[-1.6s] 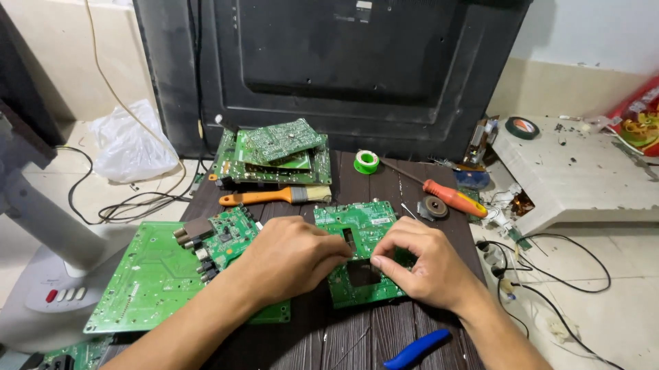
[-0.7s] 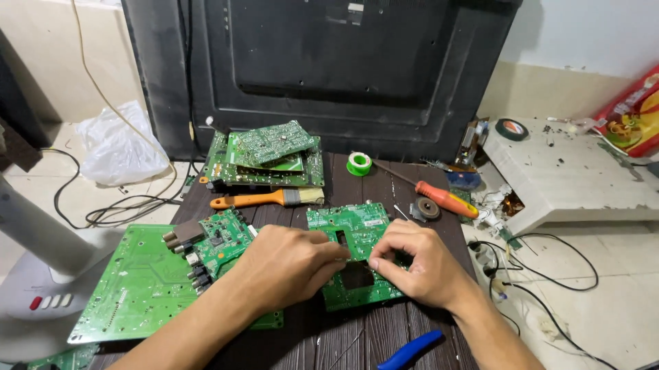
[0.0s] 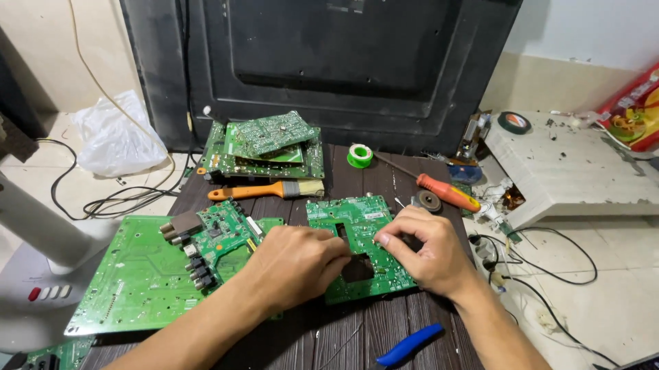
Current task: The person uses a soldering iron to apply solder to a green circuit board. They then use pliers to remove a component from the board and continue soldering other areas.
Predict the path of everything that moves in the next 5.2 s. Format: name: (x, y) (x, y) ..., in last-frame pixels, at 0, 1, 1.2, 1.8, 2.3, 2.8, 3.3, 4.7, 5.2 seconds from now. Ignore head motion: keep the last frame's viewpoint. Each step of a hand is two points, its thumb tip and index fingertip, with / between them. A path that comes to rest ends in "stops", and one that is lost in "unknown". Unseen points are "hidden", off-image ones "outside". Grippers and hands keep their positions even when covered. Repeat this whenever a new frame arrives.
orange-handled soldering iron: hidden (465, 335) (463, 334) (522, 333) (592, 331) (482, 306) (454, 284) (455, 282) (458, 281)
left hand: (348, 257)/(341, 259) (341, 265)/(340, 264) (341, 263)/(340, 263) (340, 263)/(340, 262) (342, 265)/(341, 261) (344, 264)/(343, 261) (331, 264)/(332, 262) (338, 262)/(338, 263) (340, 263)/(340, 263)
right hand: (380, 237)/(379, 242) (477, 356)/(476, 357) (462, 344)/(471, 342) (541, 352)/(521, 327) (590, 345)/(593, 333) (480, 306)/(477, 307) (455, 284)/(449, 278) (457, 281)/(451, 276) (459, 280)/(453, 274)

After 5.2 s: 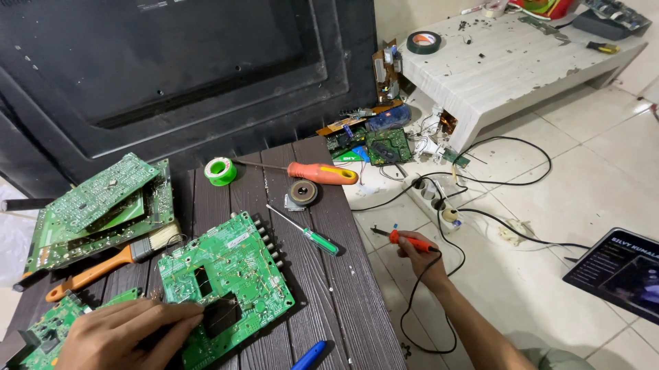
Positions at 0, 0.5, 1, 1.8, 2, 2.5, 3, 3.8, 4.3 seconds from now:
orange-handled soldering iron: (402, 238) (405, 238) (405, 239) (412, 237) (431, 234) (480, 222) (371, 246) (351, 253) (348, 257)
green circuit board with cutouts: (226, 287) (226, 285) (225, 285) (225, 285) (224, 285) (215, 284) (204, 293) stops
left hand: (195, 315)/(198, 315) (196, 315)/(198, 314) (194, 316)/(198, 314) (194, 317)/(198, 313) (194, 317)/(200, 309) (193, 315)/(201, 310) (189, 314)/(195, 313) (191, 308)/(198, 308) (187, 306)/(186, 321)
right hand: (401, 238)/(396, 233) (405, 235)/(401, 235) (408, 236)/(403, 237) (419, 230)/(412, 233) (441, 226)/(431, 227) (506, 213)/(486, 219) (392, 222)/(373, 238) (367, 229)/(350, 244) (364, 232)/(347, 247)

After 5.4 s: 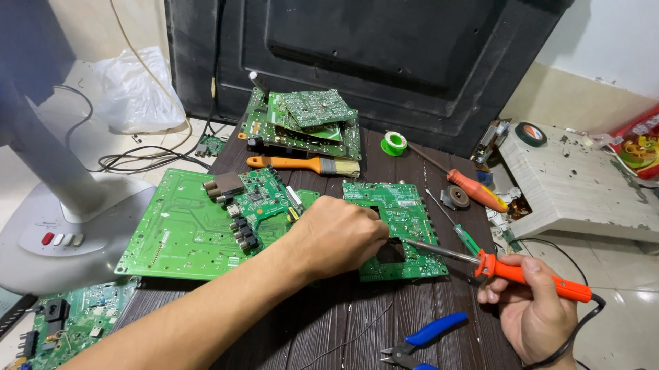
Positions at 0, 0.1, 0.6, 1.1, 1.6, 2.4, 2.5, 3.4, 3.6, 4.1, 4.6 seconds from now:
orange-handled soldering iron: (498, 269) (496, 269) (497, 270) (496, 269) (497, 267) (502, 272) (500, 277) (493, 284) (485, 283) stops
right hand: (530, 261)/(502, 263) (529, 260)/(501, 263) (528, 261)/(500, 264) (527, 260)/(500, 263) (528, 261)/(501, 262) (528, 279)/(511, 269) (525, 281)/(510, 272) (508, 292)/(502, 282) (501, 292)/(492, 285) stops

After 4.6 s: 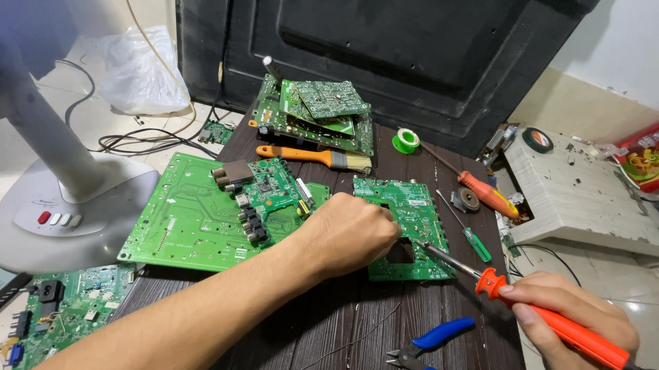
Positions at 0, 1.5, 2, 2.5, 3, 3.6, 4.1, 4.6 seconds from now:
orange-handled soldering iron: (502, 290) (504, 287) (505, 286) (539, 260) (526, 236) (504, 264) (474, 281) (475, 287)
left hand: (386, 226)/(367, 238) (382, 226)/(367, 238) (384, 226)/(368, 238) (387, 229)/(368, 239) (386, 241)/(383, 241) (358, 260)/(377, 244) (358, 262)/(358, 248) (358, 258)/(372, 247)
right hand: (517, 300)/(508, 292) (520, 299)/(509, 291) (522, 297)/(512, 288) (561, 275)/(555, 256) (553, 246)/(535, 231) (528, 271)/(512, 262) (495, 283)/(477, 282) (496, 288)/(479, 286)

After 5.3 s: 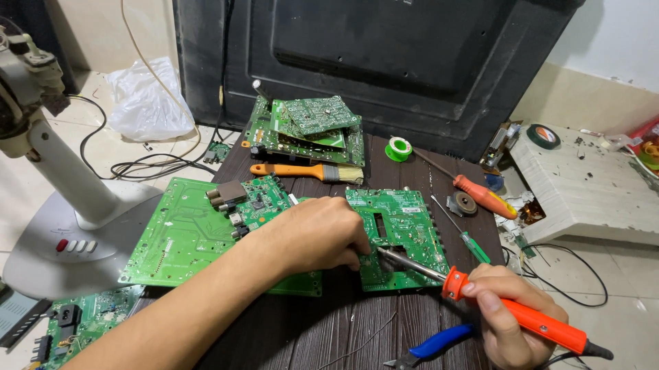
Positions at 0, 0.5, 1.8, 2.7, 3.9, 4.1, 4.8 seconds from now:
orange-handled soldering iron: (466, 289) (462, 290) (469, 289) (505, 279) (501, 285) (497, 286) (495, 289)
left hand: (350, 266)/(362, 255) (350, 266)/(363, 254) (352, 266)/(363, 254) (352, 265)/(363, 253) (394, 298)/(398, 246) stops
right hand: (487, 296)/(472, 288) (480, 296)/(467, 288) (489, 297)/(473, 289) (530, 290)/(519, 279) (527, 291)/(511, 284) (521, 290)/(506, 283) (516, 292)/(500, 285)

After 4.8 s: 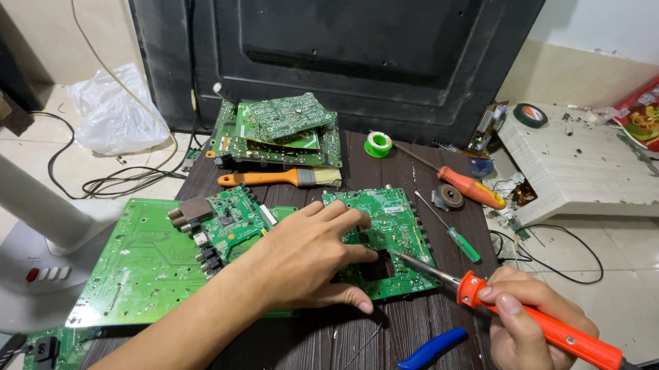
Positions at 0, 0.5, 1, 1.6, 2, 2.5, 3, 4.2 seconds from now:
orange-handled soldering iron: (483, 296) (484, 298) (482, 296) (480, 296) (481, 295) (485, 292) (487, 292) (499, 281)
right hand: (505, 298)/(488, 291) (504, 302)/(491, 297) (505, 300)/(489, 296) (501, 300)/(486, 294) (504, 299)/(488, 293) (510, 297)/(495, 292) (513, 298)/(498, 292) (521, 289)/(503, 280)

